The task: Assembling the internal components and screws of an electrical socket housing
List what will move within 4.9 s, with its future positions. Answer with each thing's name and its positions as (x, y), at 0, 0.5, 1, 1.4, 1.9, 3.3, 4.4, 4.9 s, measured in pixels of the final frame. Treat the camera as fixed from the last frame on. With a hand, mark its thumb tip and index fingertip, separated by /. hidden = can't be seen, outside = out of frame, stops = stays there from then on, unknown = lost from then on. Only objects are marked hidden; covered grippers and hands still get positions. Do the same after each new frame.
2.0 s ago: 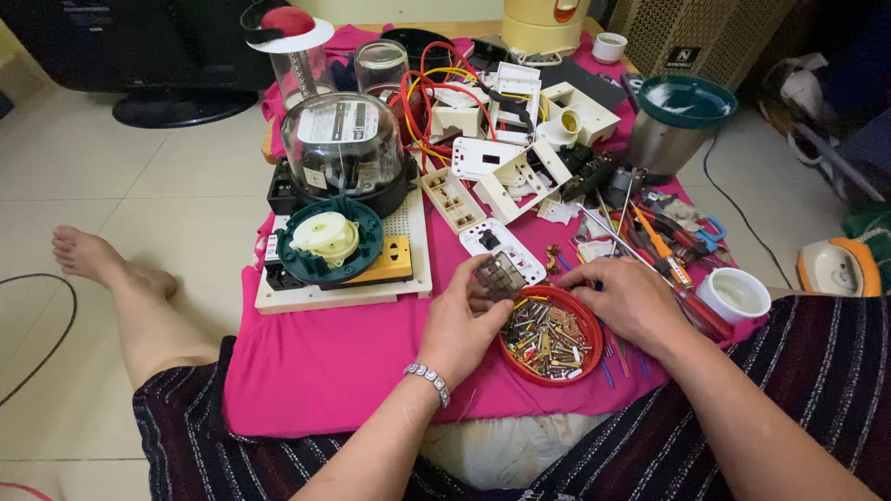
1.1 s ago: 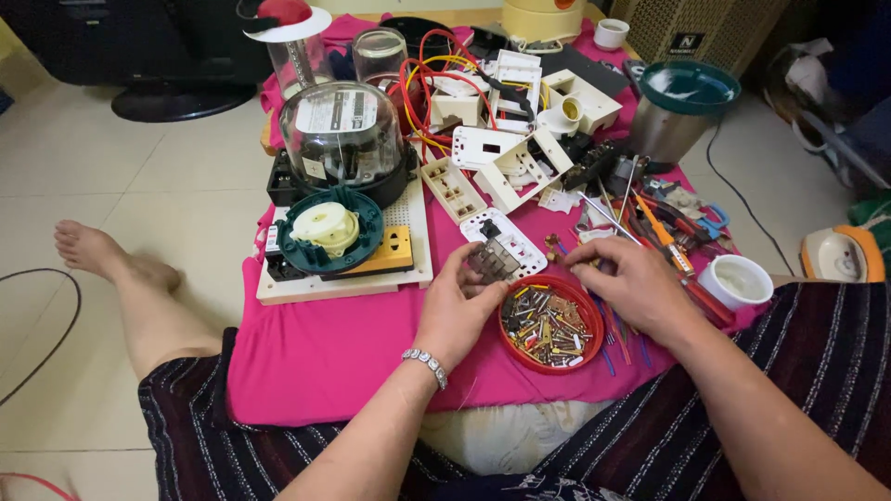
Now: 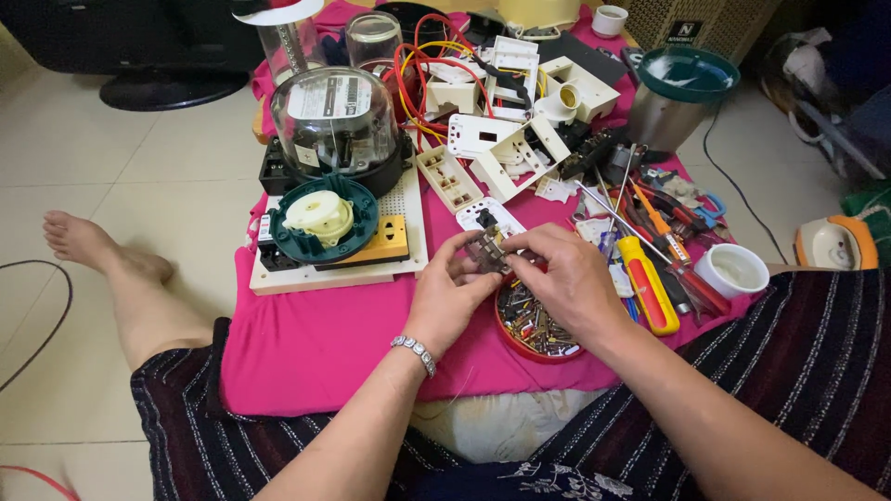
grey-brown socket terminal block: (493, 252) (492, 251) (493, 251) (486, 243) (483, 246) (478, 250) (465, 234) (529, 217)
small brass contact clip: (549, 236) (549, 236) (549, 236) (549, 236) (541, 216) (480, 247) hidden hidden
left hand: (503, 280)/(481, 234) (506, 281)/(484, 232) (504, 279)/(482, 232) (495, 272)/(467, 229) (496, 274)/(469, 231) (500, 280)/(476, 232) (477, 254)/(462, 226) (472, 220)/(451, 228)
right hand: (513, 262)/(504, 248) (514, 262)/(503, 252) (516, 262)/(521, 240) (576, 242)/(570, 239) (553, 240)/(549, 224) (499, 263)/(485, 250) (498, 269)/(475, 237) (534, 232)/(531, 208)

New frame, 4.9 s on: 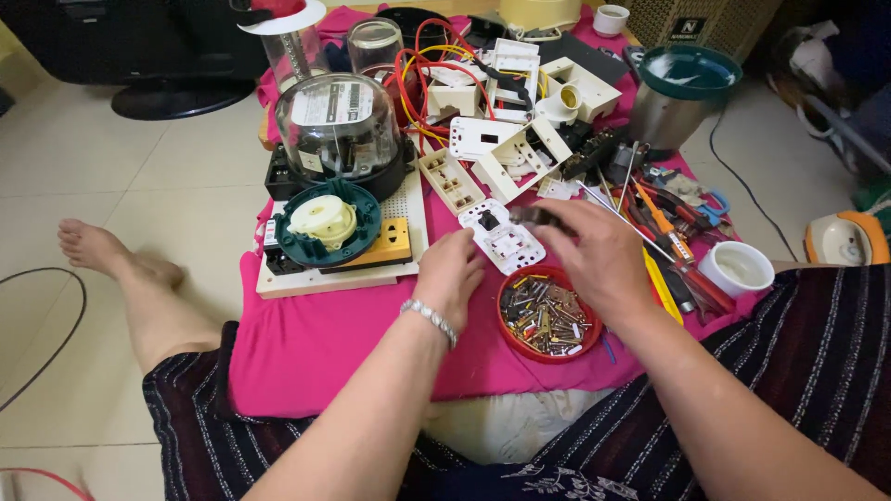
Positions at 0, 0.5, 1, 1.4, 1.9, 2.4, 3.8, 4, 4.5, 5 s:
grey-brown socket terminal block: (532, 217) (540, 216) (549, 245) (534, 250) (541, 223) (532, 234) (491, 245) stops
white socket faceplate with black switch: (501, 235) (520, 218) (508, 213) (486, 214) (470, 238) (466, 241) (483, 233) stops
red round dish of screws: (548, 315) (548, 315) (548, 315) (548, 315) (543, 285) (536, 299) (525, 341) stops
left hand: (476, 221)/(456, 230) (531, 234)/(506, 244) (481, 234)/(469, 233) (445, 223)/(450, 230) (444, 235)/(444, 236) (443, 234)/(449, 231) (460, 231)/(470, 220) (460, 232)/(473, 220) (461, 218)/(484, 217) (493, 242)/(486, 227)
right hand: (537, 231)/(533, 208) (542, 230)/(542, 206) (555, 235)/(547, 230) (540, 243)/(533, 234) (551, 214)/(552, 210) (542, 225)/(535, 216) (503, 236)/(503, 230) (496, 238)/(502, 229) (498, 241)/(511, 224) (497, 239)/(525, 224)

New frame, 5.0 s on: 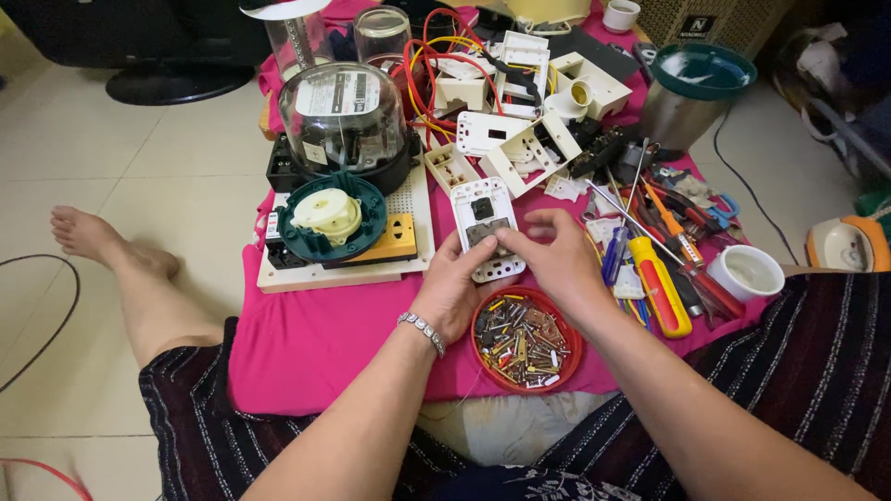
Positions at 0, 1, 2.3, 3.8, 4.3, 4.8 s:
grey-brown socket terminal block: (490, 237) (485, 237) (491, 237) (529, 226) (533, 220) (510, 239)
left hand: (496, 239)/(488, 223) (488, 229)/(488, 223) (492, 235)/(485, 226) (486, 224)/(482, 216) (509, 246)/(487, 223) (510, 255)/(486, 223)
right hand: (500, 235)/(528, 221) (493, 251)/(507, 232) (502, 253)/(515, 220) (533, 239)/(532, 210) (528, 243)/(537, 215) (507, 259)/(515, 230)

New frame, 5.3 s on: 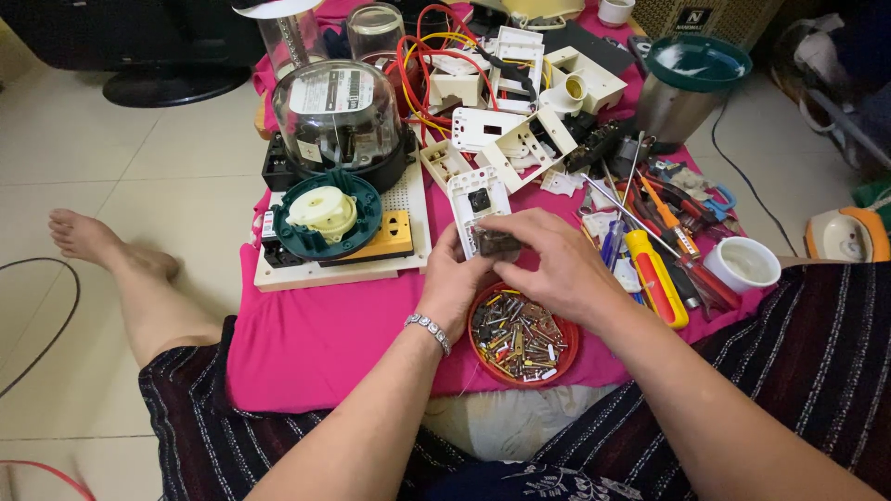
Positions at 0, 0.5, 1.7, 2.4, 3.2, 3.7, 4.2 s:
grey-brown socket terminal block: (497, 239) (509, 220) (497, 238) (496, 232) stops
left hand: (500, 257)/(477, 219) (483, 242)/(477, 220) (465, 223)/(482, 220) (502, 234)/(491, 221) (488, 233)/(486, 226) (498, 242)/(487, 223) (498, 244)/(485, 223)
right hand: (500, 273)/(483, 220) (512, 242)/(514, 205) (504, 238)/(507, 231) (498, 237)/(517, 225) (504, 245)/(506, 228) (502, 245)/(506, 223) (511, 231)/(509, 219)

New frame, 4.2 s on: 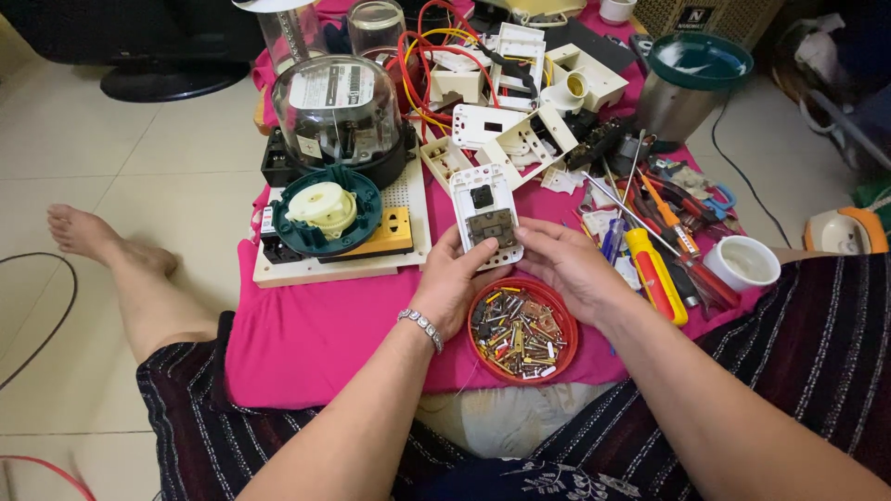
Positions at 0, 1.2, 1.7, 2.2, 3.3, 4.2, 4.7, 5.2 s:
red round dish of screws: (522, 331) (522, 331) (522, 331) (522, 331) (532, 306) stops
right hand: (511, 229)/(509, 217) (540, 282)/(532, 269) (563, 309)/(554, 297) (559, 315)/(558, 286) (548, 310)/(537, 302) (534, 314)/(535, 311) (539, 303)/(547, 300) (557, 300)/(550, 292)

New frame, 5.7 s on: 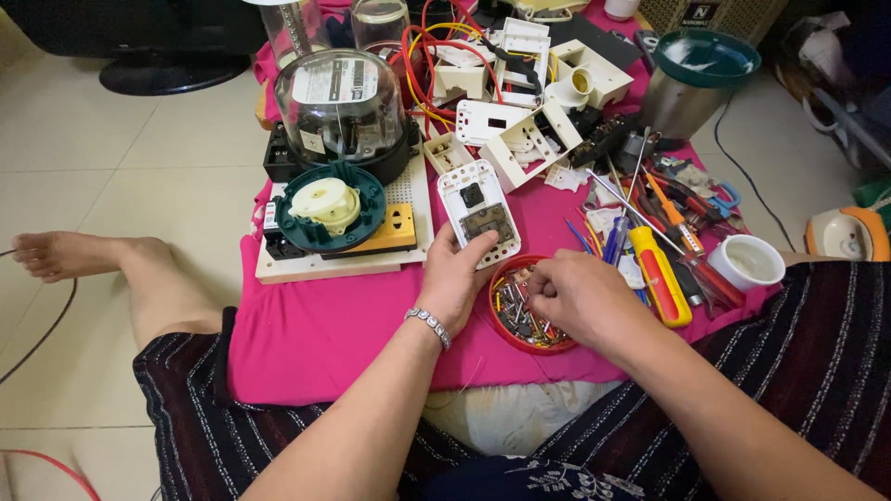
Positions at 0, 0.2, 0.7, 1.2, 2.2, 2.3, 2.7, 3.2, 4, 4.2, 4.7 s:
right hand: (538, 305)/(540, 300) (534, 300)/(541, 298) (541, 288)/(542, 285) (526, 223)/(520, 221) (522, 220)/(522, 217) (520, 220)/(523, 216) (511, 212)/(524, 195) (511, 211)/(510, 192) (504, 203)/(505, 194) (504, 207)/(506, 197) (512, 203)/(513, 198)

